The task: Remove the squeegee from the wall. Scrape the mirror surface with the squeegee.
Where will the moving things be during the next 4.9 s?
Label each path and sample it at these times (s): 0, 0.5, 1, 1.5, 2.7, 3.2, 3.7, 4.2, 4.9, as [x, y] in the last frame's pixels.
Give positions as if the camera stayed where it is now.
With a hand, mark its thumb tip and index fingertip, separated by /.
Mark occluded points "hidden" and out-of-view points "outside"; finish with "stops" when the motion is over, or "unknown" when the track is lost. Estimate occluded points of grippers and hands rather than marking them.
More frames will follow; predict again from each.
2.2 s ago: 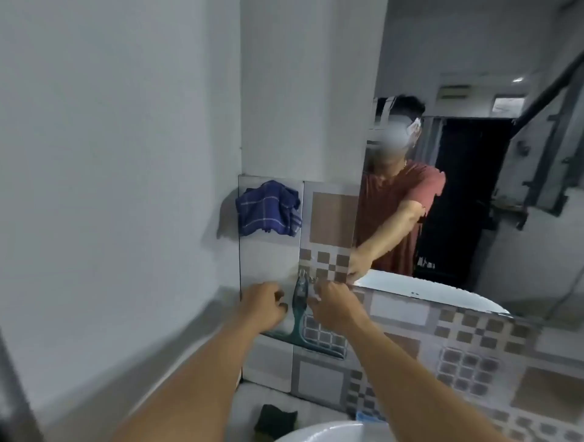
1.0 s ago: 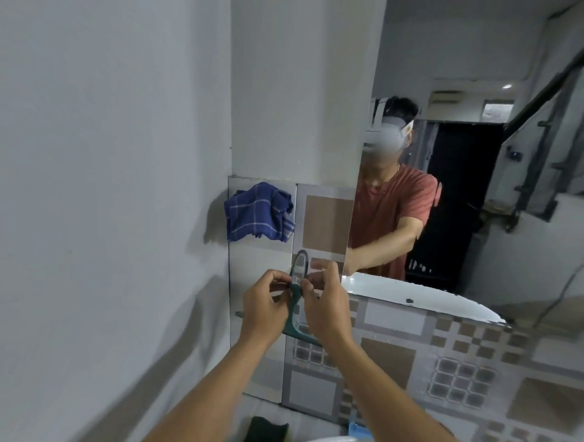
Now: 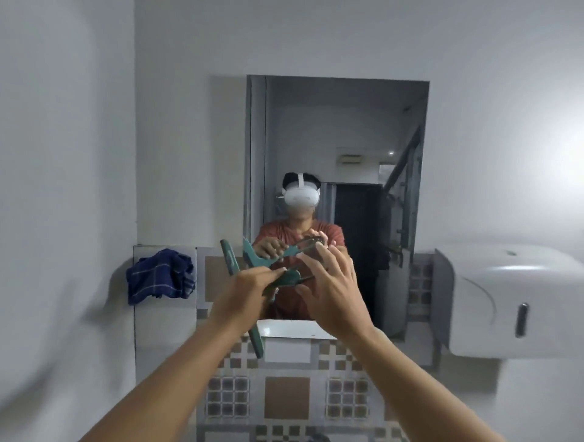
teal squeegee: [269, 284] [293, 202] [291, 140] [278, 132] [362, 128] [391, 130] [401, 134] [399, 148] [388, 171]
left hand: [277, 284]/[286, 268] [291, 228]/[291, 210] [294, 251]/[286, 226] [293, 247]/[277, 213] [291, 251]/[282, 210] [292, 253]/[283, 210] [292, 254]/[283, 210] [292, 254]/[282, 210] [282, 264]/[278, 225]
right hand: [297, 284]/[302, 251] [319, 217]/[318, 196] [305, 146]/[303, 131] [295, 131]/[284, 119] [385, 135]/[378, 120] [415, 135]/[408, 122] [422, 144]/[418, 131] [416, 166]/[411, 158] [389, 196]/[392, 183]

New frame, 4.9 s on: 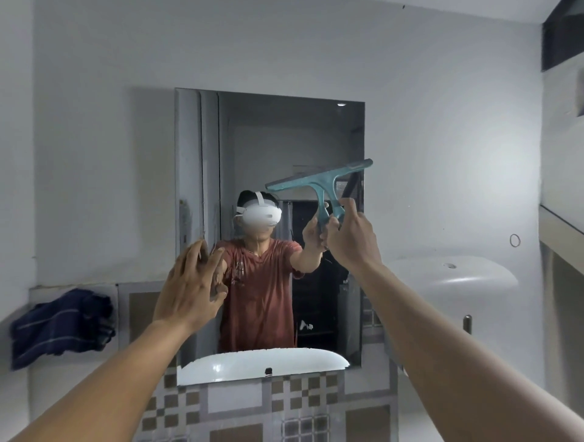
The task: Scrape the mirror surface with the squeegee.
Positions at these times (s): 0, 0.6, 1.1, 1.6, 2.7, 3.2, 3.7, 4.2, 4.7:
teal squeegee: [329, 190] [284, 212] [249, 215] [233, 210] [272, 217] [312, 212] [336, 210] [338, 229] [333, 243]
left hand: [223, 296]/[217, 252] [217, 317]/[211, 270] [211, 326]/[209, 275] [213, 332]/[209, 278] [211, 281]/[208, 259] [223, 254]/[217, 217] [219, 256]/[216, 218] [218, 255]/[216, 220] [219, 230]/[218, 193]
right hand: [333, 216]/[336, 201] [271, 232]/[281, 224] [230, 237]/[248, 227] [230, 240]/[241, 223] [303, 235]/[290, 212] [339, 233]/[329, 208] [360, 238]/[352, 211] [351, 259]/[351, 238] [337, 275]/[345, 249]

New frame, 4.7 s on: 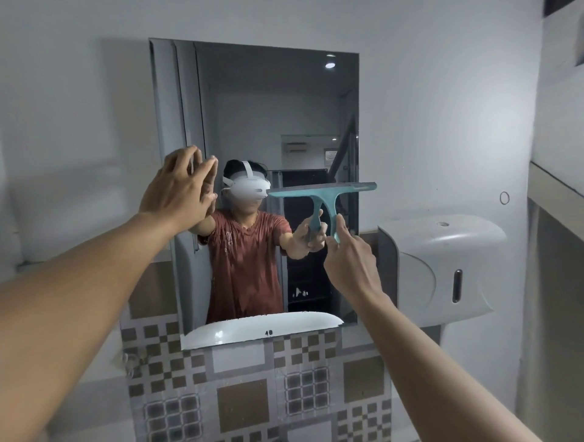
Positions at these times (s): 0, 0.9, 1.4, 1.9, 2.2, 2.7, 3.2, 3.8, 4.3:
teal squeegee: [329, 205] [299, 236] [267, 251] [238, 254] [231, 260] [265, 264] [301, 256] [324, 260] [327, 275]
left hand: [211, 197]/[207, 157] [203, 191]/[201, 157] [191, 179]/[200, 151] [200, 185]/[202, 150] [200, 185]/[204, 150] [205, 195]/[202, 161] [214, 231]/[211, 188] [219, 241]/[219, 198] [218, 243]/[218, 199]
right hand: [334, 236]/[341, 211] [276, 256]/[296, 237] [245, 276]/[266, 250] [225, 292]/[241, 257] [233, 298]/[238, 260] [294, 280]/[275, 253] [331, 275]/[312, 247] [346, 288]/[338, 257] [340, 309]/[339, 274]

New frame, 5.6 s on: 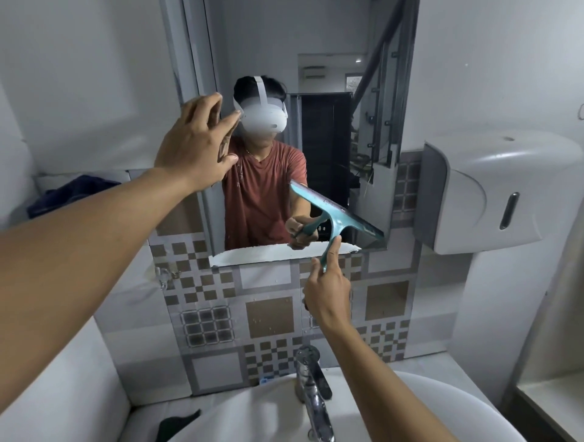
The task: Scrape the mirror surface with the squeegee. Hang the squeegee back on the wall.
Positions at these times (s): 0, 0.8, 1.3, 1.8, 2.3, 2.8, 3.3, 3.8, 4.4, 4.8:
teal squeegee: [335, 232] [290, 247] [264, 246] [256, 247] [259, 260] [261, 275] [263, 285] [266, 301] [295, 302] [301, 302]
left hand: [233, 160]/[230, 111] [225, 145]/[227, 103] [218, 146]/[219, 102] [218, 145]/[220, 101] [233, 161]/[226, 116] [236, 169]/[229, 119] [236, 169]/[231, 120] [241, 188]/[241, 142] [285, 274]/[299, 262] [310, 296]/[317, 285]
right hand: [314, 260]/[340, 233] [265, 271]/[294, 246] [232, 271]/[264, 246] [243, 287]/[265, 249] [258, 301]/[272, 263] [261, 318]/[271, 278] [263, 326]/[272, 293] [267, 331]/[269, 311] [312, 321]/[310, 296] [334, 304]/[333, 272]

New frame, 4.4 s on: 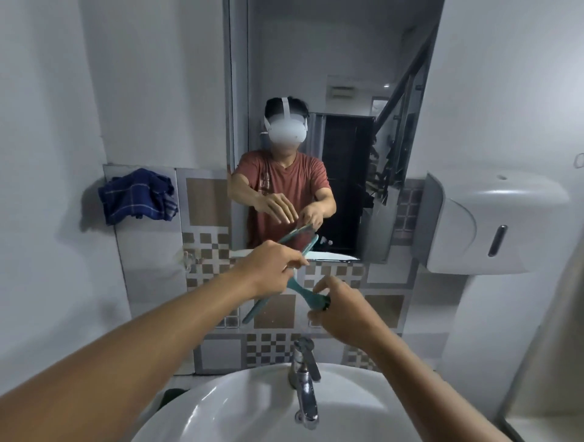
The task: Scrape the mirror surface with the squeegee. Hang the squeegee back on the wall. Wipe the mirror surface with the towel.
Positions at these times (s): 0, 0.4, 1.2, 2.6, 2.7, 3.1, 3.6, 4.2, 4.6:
teal squeegee: [299, 290] [304, 285] [247, 285] [186, 295] [186, 296] [182, 297] [187, 296] stops
left hand: [293, 268]/[306, 260] [312, 286]/[319, 279] [245, 259]/[246, 237] [186, 287]/[184, 261] [187, 289]/[185, 263] [183, 290]/[184, 267] [138, 217]/[140, 214] [132, 183]/[133, 172] [125, 173]/[128, 156]
right hand: [311, 309]/[312, 289] [331, 293]/[333, 268] [257, 236]/[257, 197] [197, 282]/[189, 258] [199, 285]/[189, 261] [200, 281]/[191, 259] [177, 214]/[178, 198] [158, 184]/[157, 191] [157, 184]/[159, 175]

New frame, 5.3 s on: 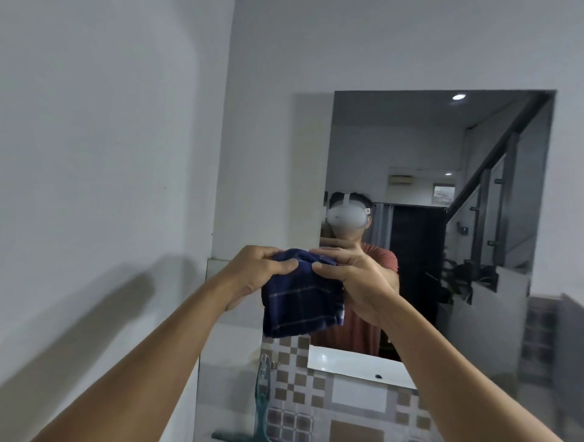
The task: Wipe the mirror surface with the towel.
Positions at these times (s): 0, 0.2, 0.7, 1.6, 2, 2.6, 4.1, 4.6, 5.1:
blue plaid towel: [302, 293] [331, 289] [391, 234] [361, 155] [345, 151] [393, 125] [515, 193] [482, 200] [381, 196]
left hand: [297, 264]/[299, 261] [331, 255]/[330, 254] [410, 200]/[415, 203] [369, 267]/[357, 229] [368, 268]/[356, 229] [366, 233]/[356, 194] [368, 216]/[362, 196] [369, 165]/[370, 127] [355, 152]/[360, 124]
right hand: [316, 269]/[310, 256] [352, 253]/[347, 246] [413, 219]/[423, 205] [354, 162]/[346, 135] [321, 161]/[326, 126] [370, 124]/[381, 97] [509, 185]/[518, 171] [470, 188]/[488, 169] [368, 198]/[376, 176]

